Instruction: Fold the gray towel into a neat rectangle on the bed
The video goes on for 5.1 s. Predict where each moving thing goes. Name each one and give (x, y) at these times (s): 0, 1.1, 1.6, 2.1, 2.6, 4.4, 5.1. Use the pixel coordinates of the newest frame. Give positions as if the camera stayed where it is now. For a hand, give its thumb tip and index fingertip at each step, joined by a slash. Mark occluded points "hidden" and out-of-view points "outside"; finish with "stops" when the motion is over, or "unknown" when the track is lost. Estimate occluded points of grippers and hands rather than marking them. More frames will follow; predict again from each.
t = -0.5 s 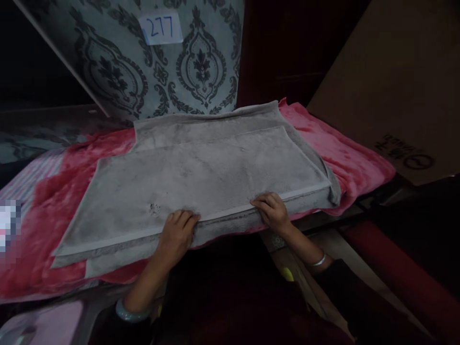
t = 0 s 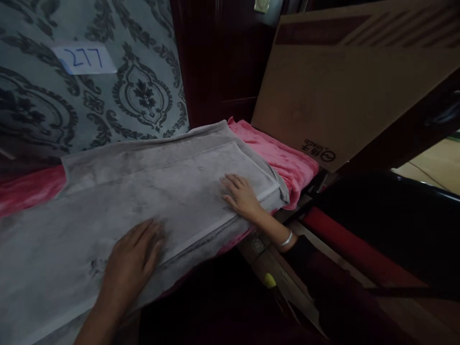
gray towel with small embroidered logo: (147, 209) (162, 223) (164, 221) (175, 218) (176, 214) (171, 217) (174, 219)
left hand: (160, 245)/(162, 230) (23, 311)/(13, 295) (155, 205)/(154, 190) unknown
right hand: (223, 198)/(221, 185) (244, 187)/(243, 177) (166, 197)/(160, 185) (237, 153)/(236, 150) (201, 162)/(198, 157) (252, 178)/(255, 171) (224, 229)/(214, 212)

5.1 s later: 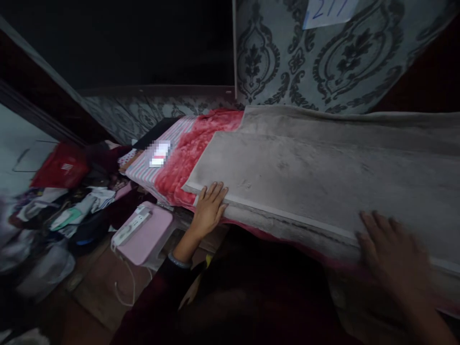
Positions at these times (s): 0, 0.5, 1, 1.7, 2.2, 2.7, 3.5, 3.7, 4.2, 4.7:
gray towel with small embroidered logo: (313, 184) (308, 182) (305, 181) (304, 182) (302, 180) (312, 179) (322, 182) (323, 184) (319, 185) (324, 184)
left hand: (223, 203)/(226, 189) (191, 192)/(202, 183) (190, 186)/(198, 183) (187, 192)/(195, 190) (220, 188)/(220, 173) (244, 158)/(245, 148) (236, 142)/(233, 135) (223, 140)/(219, 135) (202, 152)/(199, 152) (206, 152)/(206, 148)
right hand: (356, 235)/(365, 210) (310, 223)/(303, 207) (302, 220)/(288, 207) (300, 223)/(291, 220) (262, 209)/(251, 195) (260, 214)/(248, 199) (255, 220)/(246, 198) (256, 220)/(247, 198) (255, 220)/(247, 199) (262, 201)/(254, 184)

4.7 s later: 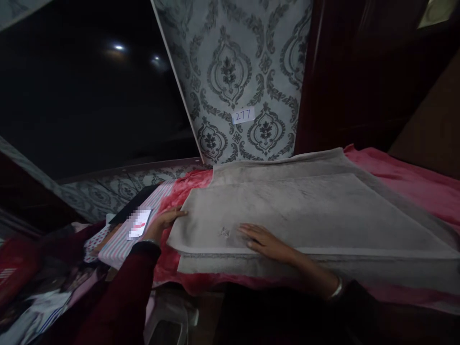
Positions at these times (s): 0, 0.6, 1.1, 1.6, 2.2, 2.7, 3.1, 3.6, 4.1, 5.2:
gray towel with small embroidered logo: (287, 215) (302, 214) (304, 216) (304, 216) (307, 213) (310, 215) (309, 216) (303, 216) (305, 214) (295, 209)
left hand: (190, 211)/(190, 206) (270, 204)/(270, 195) (229, 205)/(229, 200) (234, 211)/(236, 203) (239, 213)/(239, 204) (246, 222)/(248, 210) (246, 221)/(247, 209) (246, 220)/(248, 209) (272, 206)/(277, 196) (287, 185)/(284, 174)
right hand: (245, 245)/(236, 230) (265, 199)/(258, 203) (274, 203)/(269, 193) (284, 201)/(279, 193) (293, 205)/(288, 198) (302, 215)/(301, 197) (304, 214)/(303, 196) (310, 224)/(307, 205) (285, 240)/(276, 222) (282, 236)/(276, 218)

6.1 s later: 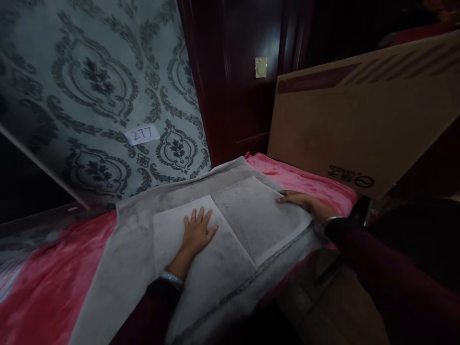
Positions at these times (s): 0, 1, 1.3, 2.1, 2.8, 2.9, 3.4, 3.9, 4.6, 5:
gray towel with small embroidered logo: (226, 235) (208, 246) (208, 249) (206, 242) (206, 248) (206, 249) (209, 249) (208, 252) stops
left hand: (214, 227)/(211, 211) (190, 226)/(191, 216) (182, 230)/(184, 219) (188, 231)/(182, 215) (204, 231)/(207, 216) (208, 234)/(209, 220) (193, 213)/(191, 206) (205, 243)/(203, 230) (215, 301)/(221, 265) (207, 300)/(213, 274)
right hand: (278, 201)/(273, 196) (201, 279)/(186, 255) (191, 302)/(174, 281) (216, 289)/(201, 277) (205, 287)/(198, 264) (207, 294)/(194, 268) (208, 297)/(192, 275) (214, 252)/(204, 251) (201, 214)/(195, 207) (200, 208)/(196, 199)

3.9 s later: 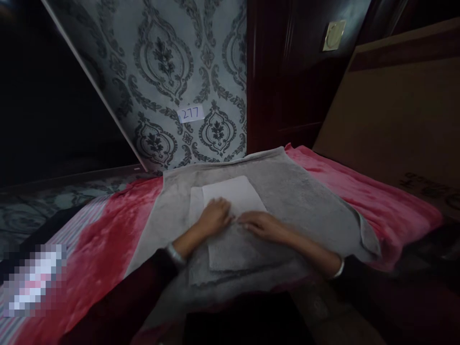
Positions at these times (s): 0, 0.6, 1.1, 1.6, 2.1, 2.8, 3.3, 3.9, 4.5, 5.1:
left hand: (232, 217)/(231, 206) (235, 265)/(245, 239) (228, 261)/(236, 244) (234, 274)/(239, 245) (234, 273)/(239, 244) (226, 286)/(231, 257) (228, 284)/(229, 257) (224, 275)/(227, 254) (220, 272)/(224, 254) (262, 244)/(270, 227)
right hand: (241, 226)/(231, 223) (230, 193)/(225, 185) (229, 187)/(227, 178) (206, 199)/(201, 192) (205, 191)/(202, 186) (193, 211)/(187, 204) (191, 198)/(186, 193) (237, 240)/(229, 225) (263, 268)/(251, 250) (272, 259)/(260, 249)

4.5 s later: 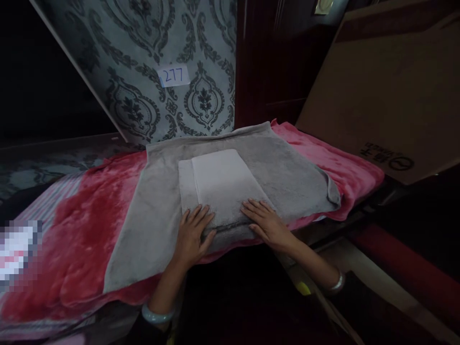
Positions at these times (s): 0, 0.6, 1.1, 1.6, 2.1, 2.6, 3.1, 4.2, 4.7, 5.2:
left hand: (211, 229)/(214, 215) (249, 204)/(255, 191) (233, 159)/(233, 154) (235, 177)/(241, 171) (212, 170)/(213, 162) (202, 160)/(203, 157) (207, 190)/(212, 177) (220, 191)/(223, 179) (221, 200)/(226, 186) (249, 199)/(254, 185)
right hand: (249, 222)/(239, 209) (256, 215)/(247, 206) (257, 217)/(249, 204) (244, 215)/(231, 205) (219, 234)/(207, 220) (221, 234)/(208, 220) (195, 257)/(181, 238) (230, 209)/(221, 202) (230, 225)/(222, 214) (258, 206)/(255, 190)

